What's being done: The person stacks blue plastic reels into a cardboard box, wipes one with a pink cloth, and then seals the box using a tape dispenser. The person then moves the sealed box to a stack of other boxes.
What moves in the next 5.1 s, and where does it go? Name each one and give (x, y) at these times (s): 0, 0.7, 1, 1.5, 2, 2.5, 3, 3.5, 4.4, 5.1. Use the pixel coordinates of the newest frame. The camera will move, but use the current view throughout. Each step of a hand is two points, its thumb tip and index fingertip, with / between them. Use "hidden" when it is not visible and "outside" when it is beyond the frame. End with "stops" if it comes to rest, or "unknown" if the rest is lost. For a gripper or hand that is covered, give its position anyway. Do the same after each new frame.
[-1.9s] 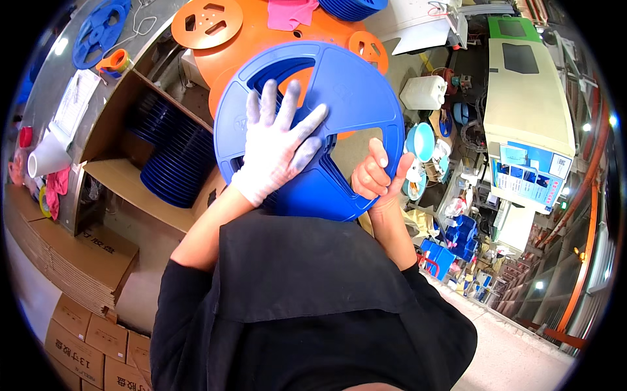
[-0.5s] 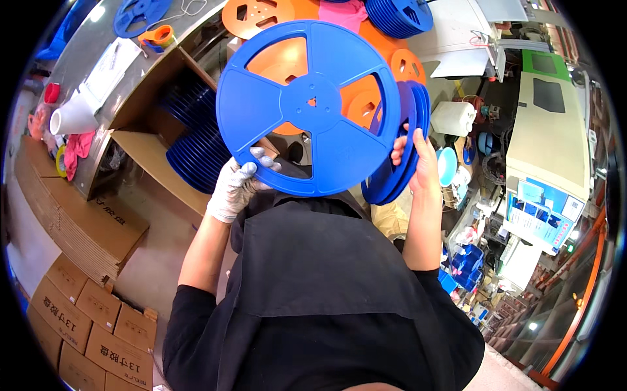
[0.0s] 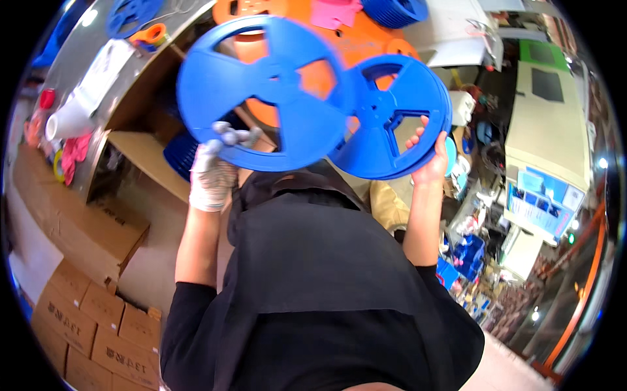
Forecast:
small stack of blue plastic reels: (390, 115) (355, 105) (373, 113) (394, 141) (383, 127) (381, 101) (355, 99) (400, 106) (418, 107) (334, 92)
bunch of blue plastic reels: (266, 90) (235, 85) (293, 94) (292, 110) (277, 103) (194, 134) (217, 83) (233, 104) (237, 110) (271, 115)
left hand: (220, 142)/(224, 126) (276, 155)/(280, 135) (287, 164)/(297, 149) (231, 147)/(236, 131) (212, 149)/(216, 131) (231, 148)/(224, 137) (271, 150)/(280, 134) (207, 180)/(203, 134) (215, 185)/(212, 145) (279, 178)/(284, 145)
right hand: (446, 132)/(424, 117) (443, 131)/(424, 113) (447, 119)/(415, 98) (418, 125)/(405, 123) (435, 138)/(412, 127) (448, 148)/(436, 137) (441, 128)/(425, 120) (475, 143)/(457, 124) (486, 152)/(474, 133) (388, 51)/(355, 52)

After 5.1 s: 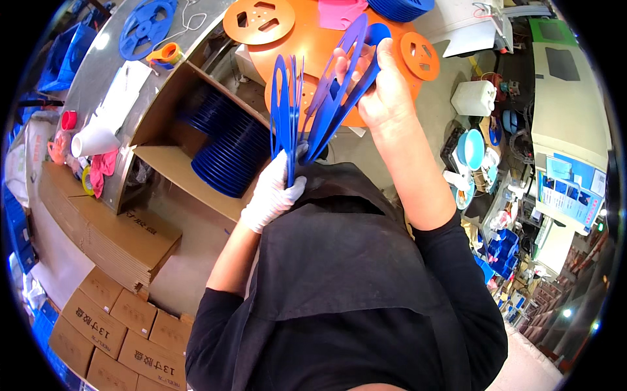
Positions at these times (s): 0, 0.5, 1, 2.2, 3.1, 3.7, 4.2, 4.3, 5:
bunch of blue plastic reels: (287, 117) (271, 106) (279, 110) (201, 164) (196, 145) (199, 145) (194, 147) (199, 147) hidden
left hand: (301, 178)/(304, 145) (231, 160)/(235, 149) (223, 167)/(230, 161) (192, 160)/(193, 155) (190, 146)/(186, 142) (195, 145)/(190, 143) (190, 148)/(186, 145) (195, 147)/(191, 144) (235, 192)/(230, 198)
right hand: (389, 39)/(357, 45) (406, 61)/(391, 51) (425, 113)/(412, 107) (377, 150)/(365, 148) (389, 152)/(379, 151) (386, 152)/(376, 151) (382, 147)/(371, 146) (382, 148)/(372, 148) (355, 101)/(349, 104)

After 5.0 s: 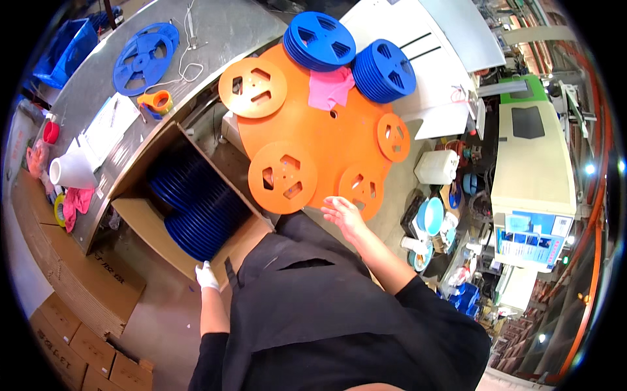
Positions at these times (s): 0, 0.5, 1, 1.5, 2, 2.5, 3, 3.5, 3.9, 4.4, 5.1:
tall stack of blue plastic reels: (319, 41) (315, 35) (317, 43) (339, 59) (340, 212) (427, 274) (422, 232) (391, 238) (397, 229) (393, 246) (397, 260)
thick bunch of blue plastic reels: hidden hidden hidden hidden hidden hidden (319, 193) (302, 202) (227, 221) (260, 206) (286, 211)
left hand: (207, 260)/(200, 262) (245, 322)/(239, 320) (250, 319)/(251, 318) (222, 279)/(222, 275) (197, 238)/(186, 224) (304, 253)/(325, 241) (285, 263)/(281, 245) (267, 269)/(263, 249) (243, 237)/(235, 233) (292, 267)/(295, 257) (238, 262)/(232, 241)
right hand: (335, 198)/(328, 199) (288, 48)/(301, 40) (284, 66)/(290, 58) (391, 68)/(377, 68) (422, 198)/(400, 194) (453, 208)/(434, 202) (429, 195)/(416, 193) (426, 213)/(414, 214) (444, 248)/(436, 241) (454, 249)/(441, 244) (421, 220)/(403, 219)

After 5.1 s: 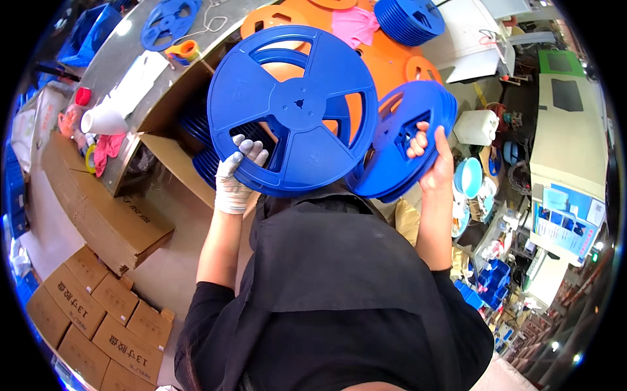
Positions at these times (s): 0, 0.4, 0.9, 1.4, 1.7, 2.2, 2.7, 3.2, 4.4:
tall stack of blue plastic reels: (404, 140) (396, 147) (405, 120) (381, 111) (383, 117) (417, 137) (404, 146) (407, 127) (387, 121)
thick bunch of blue plastic reels: (293, 109) (283, 107) (230, 141) (232, 116) (273, 96) (309, 117) (293, 115) (253, 113) (303, 101)
left hand: (240, 157)/(239, 139) (232, 160)/(228, 144) (248, 140)/(243, 130) (301, 172)/(283, 143) (315, 166)/(315, 152) (255, 149)/(260, 133) (236, 162)/(237, 143) (190, 165)/(200, 141) (310, 181)/(315, 154)
right hand: (442, 127)/(422, 125) (448, 137)/(427, 134) (490, 163)/(468, 150) (486, 137)/(463, 126) (484, 113)/(452, 105) (446, 121)/(429, 117) (437, 137)/(425, 131) (472, 159)/(458, 136) (452, 102)/(418, 87)

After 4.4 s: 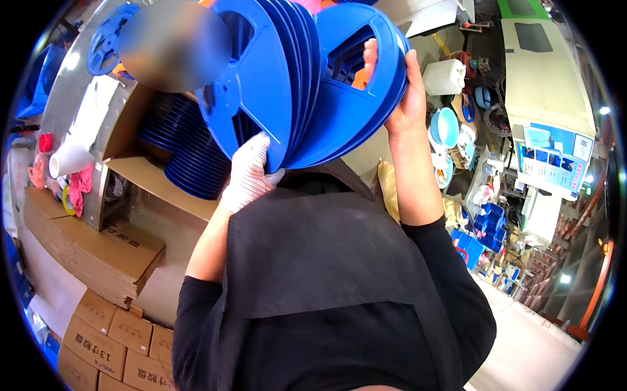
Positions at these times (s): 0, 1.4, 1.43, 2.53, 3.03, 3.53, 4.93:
tall stack of blue plastic reels: (348, 83) (368, 93) (357, 84) (343, 89) (381, 82) (370, 94) (344, 95)
thick bunch of blue plastic reels: (255, 83) (219, 120) (204, 132) (228, 79) (256, 109) (237, 105) (200, 107)
left hand: (281, 164)/(279, 135) (182, 154)/(194, 134) (190, 149)/(200, 132) (275, 159)/(268, 135) (228, 153)/(229, 132) (201, 169)/(201, 146) (268, 165)/(257, 138)
right hand: (416, 51)/(375, 42) (441, 106)/(421, 91) (442, 107)/(422, 90) (413, 65)/(382, 53) (393, 70)/(387, 66) (418, 90)/(399, 85) (424, 79)/(395, 72)

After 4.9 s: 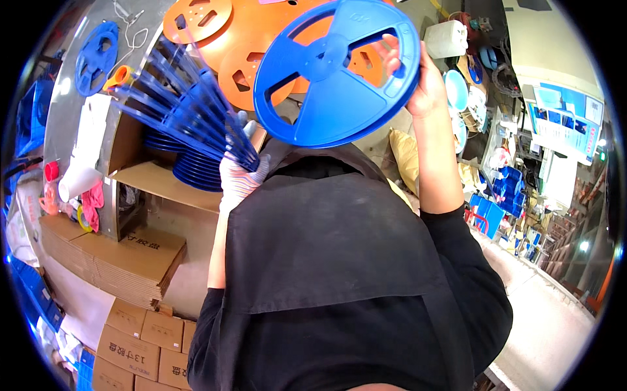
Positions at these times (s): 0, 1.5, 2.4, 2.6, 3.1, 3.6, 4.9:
thick bunch of blue plastic reels: (188, 108) (199, 129) (165, 174) (166, 172) (176, 178) (187, 207) (151, 178)
a few blue plastic reels: hidden hidden hidden hidden hidden (188, 164) (171, 141)
left hand: (268, 153)/(251, 128) (177, 192)/(176, 167) (150, 182)/(150, 177) (152, 177)/(150, 174) (176, 184)/(172, 181) (196, 207)/(192, 203) (161, 180)/(159, 178)
right hand: (420, 42)/(388, 38) (355, 79)/(340, 85) (352, 100)/(343, 105) (350, 98)/(341, 103) (217, 171)/(214, 158) (198, 161)/(201, 164) (174, 137)/(177, 141)

